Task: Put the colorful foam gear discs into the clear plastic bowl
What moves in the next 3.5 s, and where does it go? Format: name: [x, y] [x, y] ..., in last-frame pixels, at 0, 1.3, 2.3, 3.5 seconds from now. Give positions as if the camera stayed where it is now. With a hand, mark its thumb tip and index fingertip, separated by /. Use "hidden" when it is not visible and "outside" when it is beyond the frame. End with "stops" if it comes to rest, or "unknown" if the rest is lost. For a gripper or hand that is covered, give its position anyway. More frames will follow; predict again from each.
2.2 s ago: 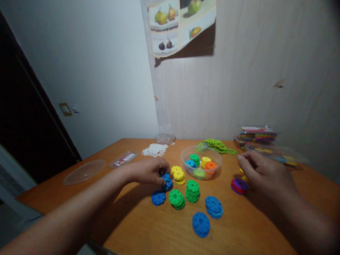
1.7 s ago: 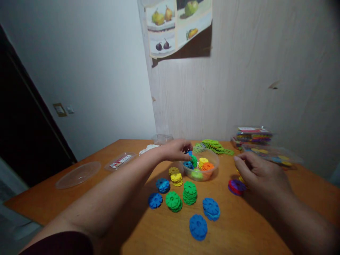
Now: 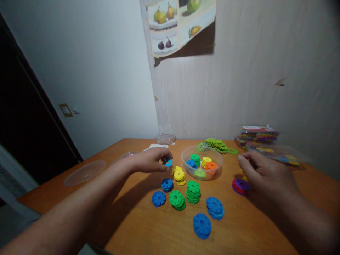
light blue foam gear disc: [169, 164] [196, 165] hidden hidden
left hand: [167, 170]/[170, 164] [193, 165]/[197, 163] [200, 163]/[200, 164] [209, 160]/[202, 163]

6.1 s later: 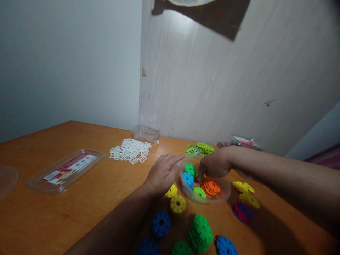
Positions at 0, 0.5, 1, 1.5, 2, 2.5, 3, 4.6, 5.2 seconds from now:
left hand: [179, 164]/[185, 159] [182, 168]/[187, 160] [181, 168]/[187, 160] [181, 169]/[186, 160] [180, 168]/[186, 160] [181, 169]/[186, 161] [181, 169]/[186, 161] [173, 160]/[176, 156] [171, 157]/[175, 159]
right hand: [214, 175]/[199, 184] [210, 181]/[200, 187] [208, 183]/[204, 188] [206, 183]/[204, 186] [207, 181]/[197, 185] [209, 186]/[202, 190] [207, 181]/[201, 184] unknown

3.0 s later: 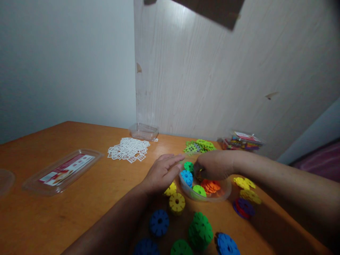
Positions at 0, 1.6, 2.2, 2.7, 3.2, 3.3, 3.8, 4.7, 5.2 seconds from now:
left hand: [180, 166]/[185, 158] [172, 158]/[174, 154] [170, 155]/[174, 157] [168, 154]/[172, 156] [168, 154]/[172, 157] [169, 154]/[173, 157] [169, 154]/[173, 158] stops

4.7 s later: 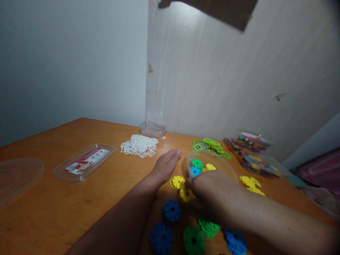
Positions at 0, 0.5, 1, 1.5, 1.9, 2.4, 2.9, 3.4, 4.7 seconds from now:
yellow foam gear disc: [186, 193] [186, 194] [199, 171] [211, 163] hidden hidden hidden hidden hidden
yellow foam gear disc: hidden hidden [187, 194] [187, 194] [187, 194] [186, 194] [190, 190] [213, 163] hidden
right hand: [194, 199]/[195, 196] [194, 199]/[193, 194] [204, 178]/[201, 167] [216, 167]/[216, 159] [208, 170]/[205, 166] [192, 200]/[190, 191] [196, 197]/[194, 188] [217, 167]/[214, 159] [192, 202]/[188, 194]

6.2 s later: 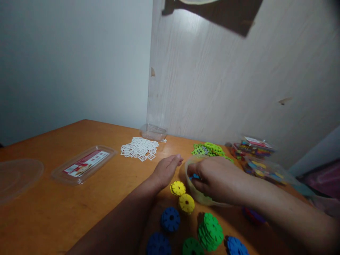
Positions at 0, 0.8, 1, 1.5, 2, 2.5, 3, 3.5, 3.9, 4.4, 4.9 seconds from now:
yellow foam gear disc: [178, 188] [178, 188] [178, 188] [178, 188] [175, 186] [187, 162] [210, 173] [211, 174] [211, 174] [211, 174] hidden
left hand: [179, 155]/[184, 163] [179, 156]/[183, 163] [179, 157]/[183, 163] [173, 155]/[178, 162] [171, 155]/[178, 159] stops
right hand: [197, 178]/[196, 180] [212, 176]/[206, 180] [218, 181]/[210, 187] [174, 191]/[172, 181] [175, 197]/[174, 180] [189, 170]/[187, 161] [216, 174]/[213, 165] [211, 164]/[205, 166] [217, 169]/[205, 171] [218, 168]/[209, 170] [194, 186]/[190, 184]

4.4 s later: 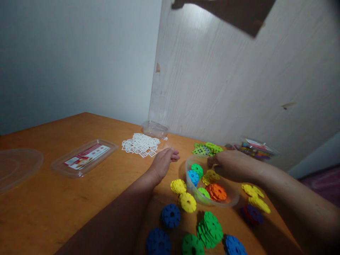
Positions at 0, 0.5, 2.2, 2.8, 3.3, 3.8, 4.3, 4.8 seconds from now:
yellow foam gear disc: hidden hidden [254, 189] [257, 192] [266, 195] [242, 185] [214, 172] [213, 174]
right hand: [219, 168]/[210, 169] [196, 184]/[191, 182] [256, 194]/[255, 193] [260, 198]/[265, 200] [265, 196]/[270, 198] unknown

